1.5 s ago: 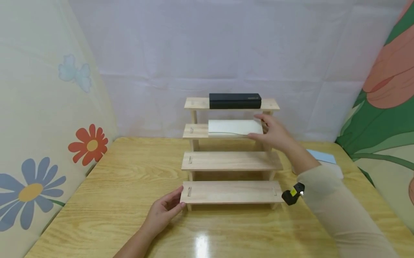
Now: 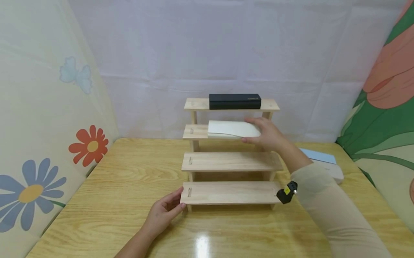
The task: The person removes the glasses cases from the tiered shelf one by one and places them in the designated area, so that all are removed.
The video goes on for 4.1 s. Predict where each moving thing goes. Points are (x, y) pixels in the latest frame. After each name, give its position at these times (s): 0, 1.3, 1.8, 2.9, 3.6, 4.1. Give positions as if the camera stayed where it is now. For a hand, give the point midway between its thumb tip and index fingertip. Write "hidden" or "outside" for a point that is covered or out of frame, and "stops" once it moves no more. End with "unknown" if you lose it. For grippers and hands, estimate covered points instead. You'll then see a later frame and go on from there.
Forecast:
white glasses case: (234, 129) (253, 127) (267, 126) (296, 129) (314, 134) (324, 147)
right hand: (230, 129) (248, 127) (261, 127) (290, 129) (307, 135) (317, 148)

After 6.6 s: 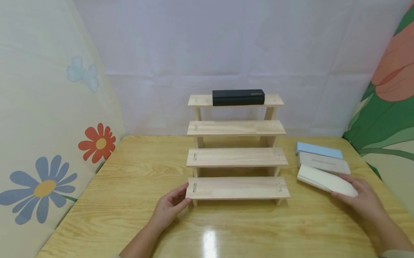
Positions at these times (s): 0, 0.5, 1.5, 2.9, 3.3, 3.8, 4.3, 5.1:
white glasses case: (327, 181) (326, 183) (324, 183) (325, 180) (325, 180) (324, 179) (318, 177) (318, 177)
right hand: (320, 181) (318, 183) (317, 185) (323, 180) (324, 180) (323, 179) (323, 165) (297, 134)

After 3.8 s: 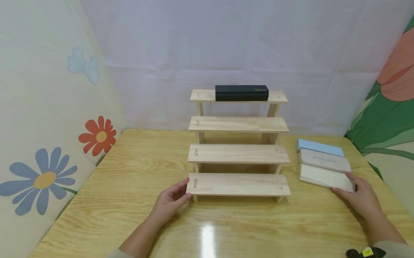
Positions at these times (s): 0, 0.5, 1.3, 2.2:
right hand: (324, 177) (325, 164) (300, 132) (274, 105)

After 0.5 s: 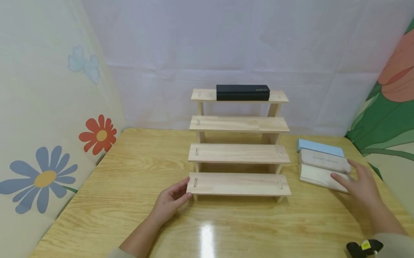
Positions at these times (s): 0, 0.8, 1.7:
right hand: (325, 164) (301, 132) (274, 105)

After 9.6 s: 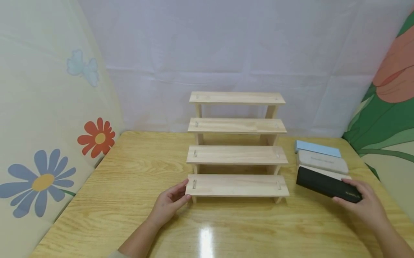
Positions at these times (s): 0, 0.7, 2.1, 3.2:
black glasses case: (329, 185) (329, 193) stops
right hand: (322, 187) (321, 193) (318, 197) (321, 193)

